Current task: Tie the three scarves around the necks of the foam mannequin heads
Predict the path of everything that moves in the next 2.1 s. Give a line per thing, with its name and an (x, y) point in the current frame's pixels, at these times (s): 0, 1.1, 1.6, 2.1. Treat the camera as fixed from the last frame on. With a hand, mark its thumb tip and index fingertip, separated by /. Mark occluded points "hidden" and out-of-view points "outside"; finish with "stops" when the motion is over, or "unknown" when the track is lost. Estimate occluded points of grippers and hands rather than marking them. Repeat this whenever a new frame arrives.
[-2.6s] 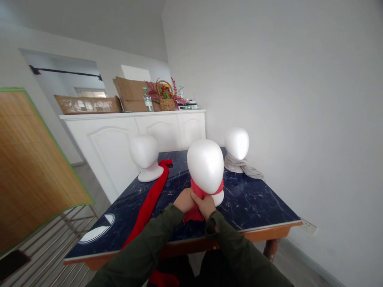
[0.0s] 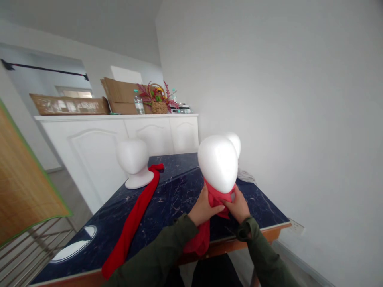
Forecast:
white foam mannequin head: (218, 167) (238, 166) stops
bright red scarf: (135, 218) (136, 215) (162, 233) (189, 186)
left hand: (223, 207)/(212, 179) (139, 222)/(133, 223) (175, 262)/(174, 255) unknown
right hand: (223, 198)/(230, 182) (242, 212)/(253, 207) (167, 215)/(162, 228) (205, 173)/(203, 171)

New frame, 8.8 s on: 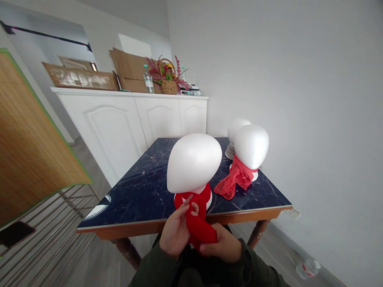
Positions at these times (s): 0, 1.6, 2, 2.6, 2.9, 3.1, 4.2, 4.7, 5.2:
white foam mannequin head: (194, 168) (224, 173) (286, 180) (282, 178) stops
bright red scarf: (196, 216) (222, 228) (276, 222) (268, 220) (272, 218) stops
left hand: (190, 207)/(193, 196) (213, 208)/(216, 186) (266, 214)/(261, 184) (234, 211)/(234, 190) (192, 200)/(192, 193) (191, 202)/(193, 194) (192, 204)/(193, 194) (192, 204)/(194, 194) (213, 211)/(219, 200)
right hand: (202, 250)/(202, 250) (220, 203)/(221, 186) (280, 196)/(275, 185) (279, 209)/(287, 194) (248, 229)/(248, 226) (201, 205)/(196, 196) (197, 202)/(192, 193) (197, 201)/(193, 193) unknown

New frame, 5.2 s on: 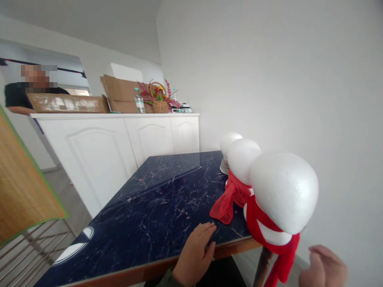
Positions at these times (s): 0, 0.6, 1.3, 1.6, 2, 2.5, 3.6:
white foam mannequin head: (282, 197) (280, 195) (217, 186) (190, 179) (189, 181) (193, 180) (193, 180)
bright red scarf: (277, 243) (282, 249) (229, 244) (200, 228) (202, 228) (193, 234) (184, 235)
left hand: (211, 244)/(217, 228) (276, 257)/(267, 216) (214, 239)/(200, 209) (187, 214)/(175, 195) (183, 218)/(176, 201) (182, 222)/(179, 210) (149, 216)/(150, 217)

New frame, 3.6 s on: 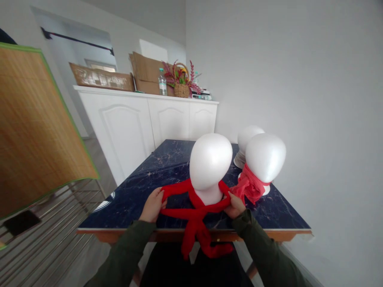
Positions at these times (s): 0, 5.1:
bright red scarf: (196, 214) (166, 193)
left hand: (167, 191)/(167, 192) (158, 176)/(158, 172)
right hand: (224, 190)/(226, 195) (178, 214)/(175, 210)

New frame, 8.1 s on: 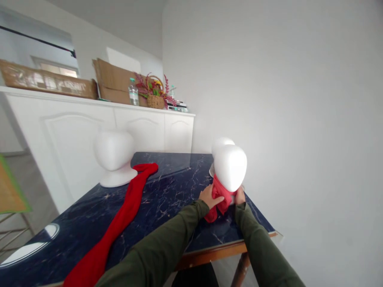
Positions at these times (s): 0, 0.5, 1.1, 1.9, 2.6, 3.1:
white foam mannequin head: (230, 171) (199, 179) (189, 182) stops
coral pink scarf: (220, 199) (182, 209) (165, 223) (154, 216) (106, 208) outside
left hand: (223, 199)/(217, 186) (182, 207)/(182, 197) (163, 217)/(171, 207) (141, 203)/(139, 202) (96, 198)/(46, 180) outside
right hand: (239, 185)/(234, 185) (206, 195)/(204, 191) (176, 213)/(178, 222) (220, 199)/(220, 204) (184, 237)/(187, 217) outside/(78, 279)

